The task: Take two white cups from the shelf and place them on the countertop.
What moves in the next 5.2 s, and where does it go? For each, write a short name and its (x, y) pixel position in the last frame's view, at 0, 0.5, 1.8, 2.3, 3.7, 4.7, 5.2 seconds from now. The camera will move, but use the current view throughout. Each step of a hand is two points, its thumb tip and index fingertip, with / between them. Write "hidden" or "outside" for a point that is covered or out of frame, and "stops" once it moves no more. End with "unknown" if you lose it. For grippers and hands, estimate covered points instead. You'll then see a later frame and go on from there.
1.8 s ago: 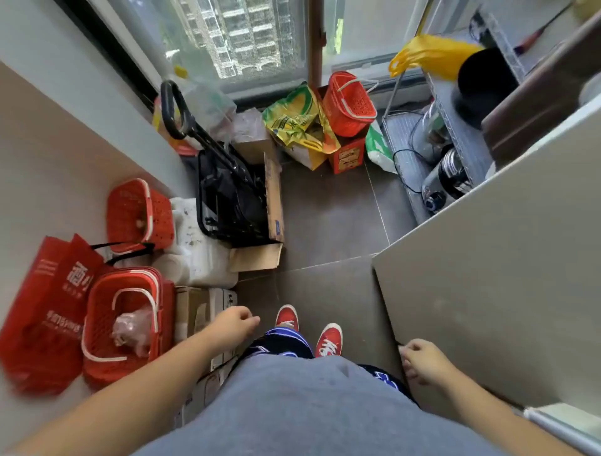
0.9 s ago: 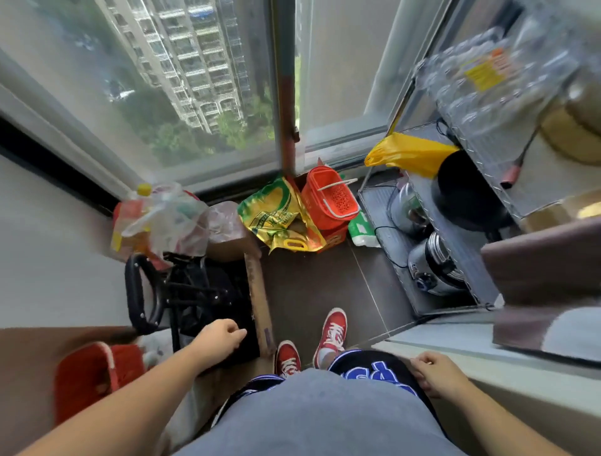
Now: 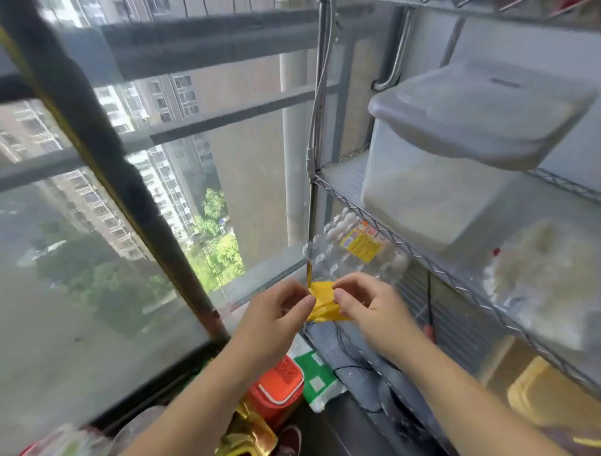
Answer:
left hand: (313, 298)/(313, 306) (439, 9)/(435, 15) unknown
right hand: (334, 292)/(331, 291) (454, 4)/outside unknown

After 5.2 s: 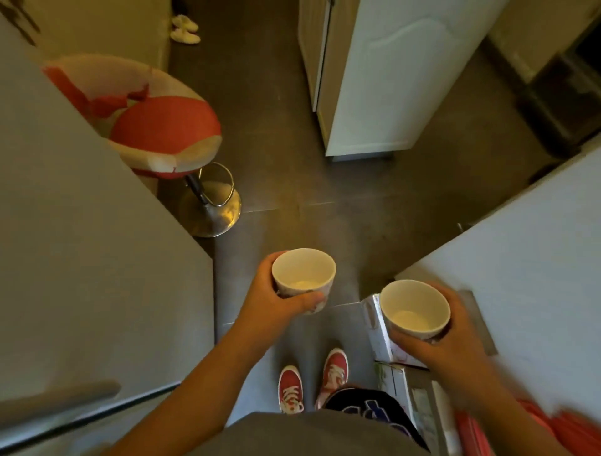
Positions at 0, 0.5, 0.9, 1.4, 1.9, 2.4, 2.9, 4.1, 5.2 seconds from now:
white cup with orange print: (304, 277) (343, 153) (330, 89) (396, 37) (501, 24) (512, 17) (584, 14) outside outside
white cup with dark print: (414, 312) (432, 191) (409, 106) (458, 80) (533, 87) (568, 47) outside outside outside
left hand: (319, 294)/(297, 256) (353, 158)/(337, 135) (345, 91)/(326, 76) (398, 44)/(400, 24) (506, 26)/(507, 17) (513, 21)/(518, 7) (585, 16)/(591, 6) outside outside
right hand: (387, 335)/(416, 284) (409, 199)/(432, 179) (393, 115)/(415, 95) (438, 81)/(468, 78) (508, 90)/(545, 82) (548, 49)/(581, 43) (597, 48)/outside outside outside

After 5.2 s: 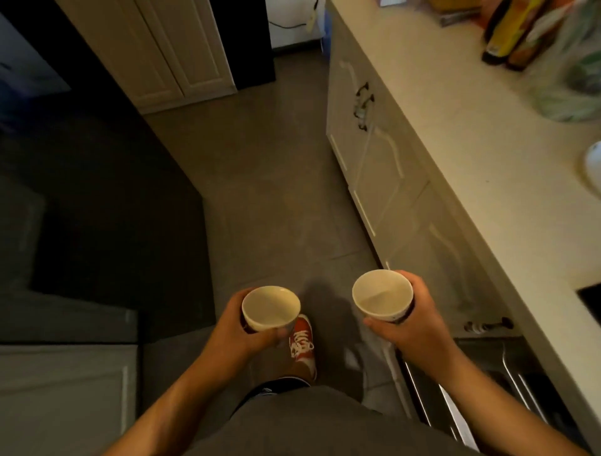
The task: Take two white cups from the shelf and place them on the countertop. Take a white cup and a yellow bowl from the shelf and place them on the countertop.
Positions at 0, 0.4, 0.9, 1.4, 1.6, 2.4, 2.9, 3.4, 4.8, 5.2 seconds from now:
white cup with orange print: (270, 311) (308, 187) (370, 106) (401, 43) (407, 35) (428, 36) (435, 40) stops
white cup with dark print: (382, 297) (408, 206) (452, 105) (467, 47) (460, 35) (458, 30) (464, 26) (461, 38) (460, 46) (460, 46)
left hand: (288, 334)/(266, 289) (318, 194)/(307, 160) (386, 98)/(373, 84) (413, 29)/(408, 22) (415, 26)/(416, 7) (428, 32)/(440, 6) (434, 35)/(445, 11) (420, 36)/(422, 18) (377, 85)/(380, 92) (341, 144)/(348, 153)
right hand: (364, 327)/(385, 276) (382, 230)/(416, 191) (430, 120)/(458, 96) (445, 56)/(476, 46) (435, 46)/(473, 30) (435, 37)/(477, 28) (441, 30)/(483, 27) (439, 44)/(481, 37) (388, 99)/(394, 107) (298, 167)/(298, 180)

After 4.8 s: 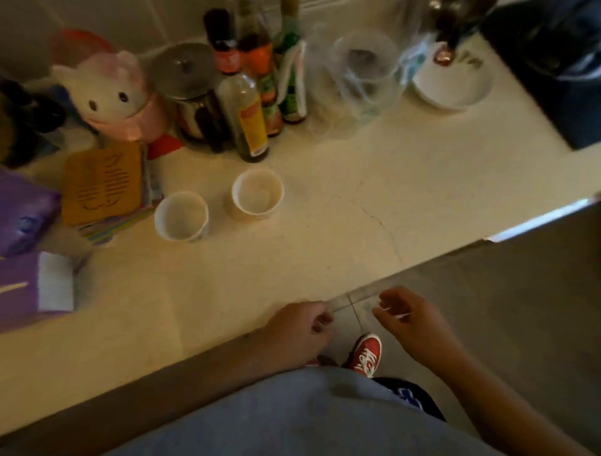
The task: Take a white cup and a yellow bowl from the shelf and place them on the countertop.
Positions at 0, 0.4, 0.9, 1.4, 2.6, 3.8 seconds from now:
left hand: (336, 328)/(334, 319) (414, 374)/(405, 355) (470, 413)/(455, 398) (509, 358)/(494, 351) outside outside
right hand: (374, 312)/(375, 299) (479, 449)/(481, 439) outside outside outside outside

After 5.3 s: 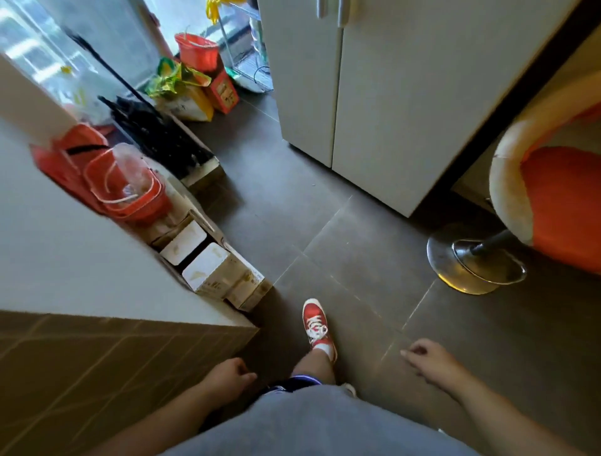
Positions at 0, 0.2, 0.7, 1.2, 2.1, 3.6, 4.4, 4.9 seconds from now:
left hand: (256, 375)/(253, 374) (262, 321)/(256, 322) (283, 198)/(278, 204) (235, 167)/(234, 174) outside outside outside outside
right hand: (400, 354)/(407, 360) (390, 295)/(398, 299) (409, 225)/(417, 228) (335, 115)/(341, 116) outside outside outside outside

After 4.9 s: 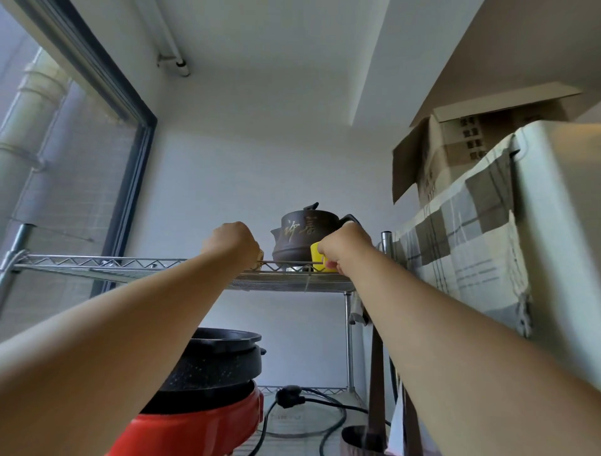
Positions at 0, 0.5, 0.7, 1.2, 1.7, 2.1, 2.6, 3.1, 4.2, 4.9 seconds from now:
white Hello Kitty cup with handle: (256, 258) (240, 254) (236, 248) (234, 249) outside outside hidden hidden hidden hidden
yellow cartoon bowl with handle: (322, 257) (317, 256) (299, 250) (288, 241) outside outside hidden hidden hidden hidden
left hand: (247, 247)/(241, 249) (229, 242)/(229, 243) (217, 239)/(220, 240) (205, 247)/(200, 254) (202, 425)/outside outside unknown
right hand: (322, 250)/(327, 248) (328, 244)/(329, 248) (316, 234)/(320, 250) (327, 226)/(332, 252) outside unknown

